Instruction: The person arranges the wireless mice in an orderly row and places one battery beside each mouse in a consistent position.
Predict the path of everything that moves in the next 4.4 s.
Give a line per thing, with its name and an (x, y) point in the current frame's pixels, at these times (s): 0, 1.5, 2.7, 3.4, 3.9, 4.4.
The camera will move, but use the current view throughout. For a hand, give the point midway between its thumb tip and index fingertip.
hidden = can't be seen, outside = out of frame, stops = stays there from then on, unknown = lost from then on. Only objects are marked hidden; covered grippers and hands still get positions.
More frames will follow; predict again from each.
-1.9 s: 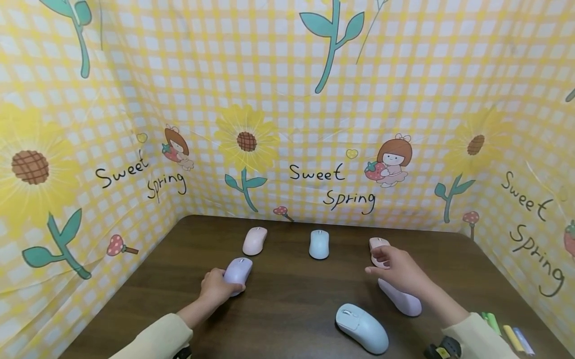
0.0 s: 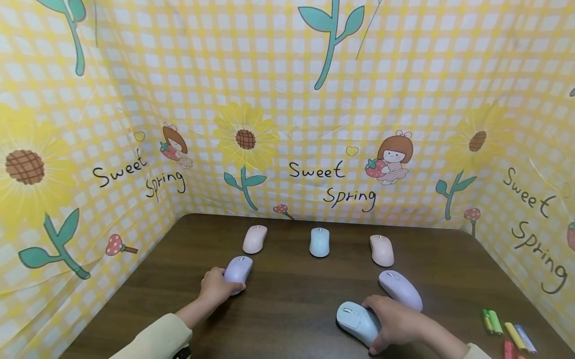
light blue wireless mouse: (360, 326) (344, 288) (327, 276) (321, 278) stops
right hand: (354, 328) (336, 294) (316, 279) (307, 282) stops

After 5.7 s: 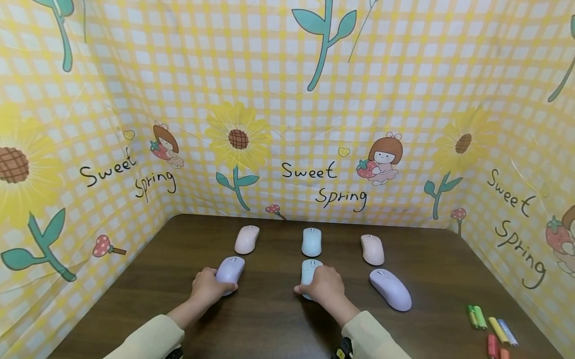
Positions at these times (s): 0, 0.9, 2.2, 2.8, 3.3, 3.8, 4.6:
right hand: (296, 284) (309, 279) (350, 270) (374, 278) (379, 285) (380, 291) (379, 293)

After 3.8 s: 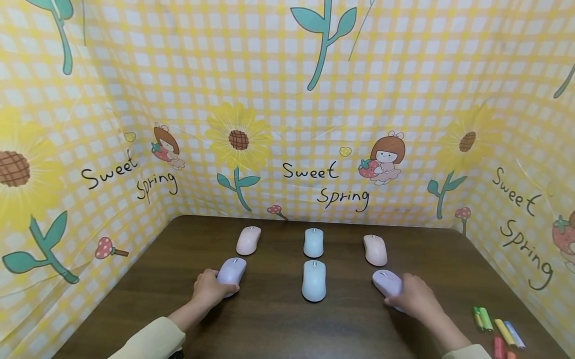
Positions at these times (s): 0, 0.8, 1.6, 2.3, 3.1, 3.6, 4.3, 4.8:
right hand: (382, 292) (382, 295) (378, 293) (371, 293) (369, 296) (369, 296) (368, 295) (370, 290)

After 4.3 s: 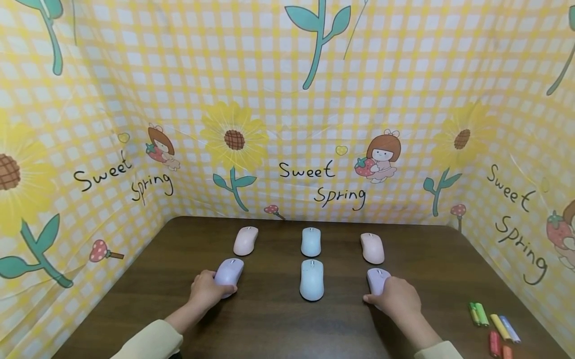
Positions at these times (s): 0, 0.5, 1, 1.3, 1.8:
right hand: (365, 294) (367, 288) (380, 284) (388, 281) (399, 278)

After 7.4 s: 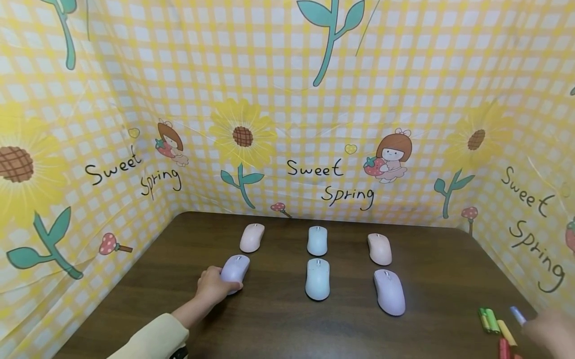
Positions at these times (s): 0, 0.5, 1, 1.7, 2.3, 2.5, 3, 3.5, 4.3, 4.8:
blue battery: hidden hidden hidden (382, 251) (337, 244) (321, 241) (289, 242) (268, 245) (260, 253) (256, 256)

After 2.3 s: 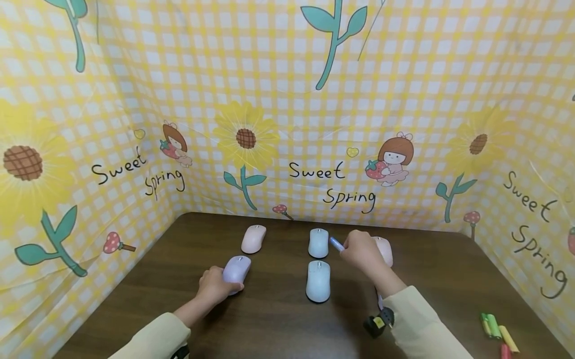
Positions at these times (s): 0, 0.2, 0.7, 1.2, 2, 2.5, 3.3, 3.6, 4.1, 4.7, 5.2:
blue battery: (338, 245) (322, 243) (290, 243) (270, 246) (261, 253) (257, 257) stops
right hand: (337, 255) (325, 252) (292, 250) (270, 250) (261, 255) (258, 257) (256, 255) (255, 256) (256, 255) (256, 254) (265, 243)

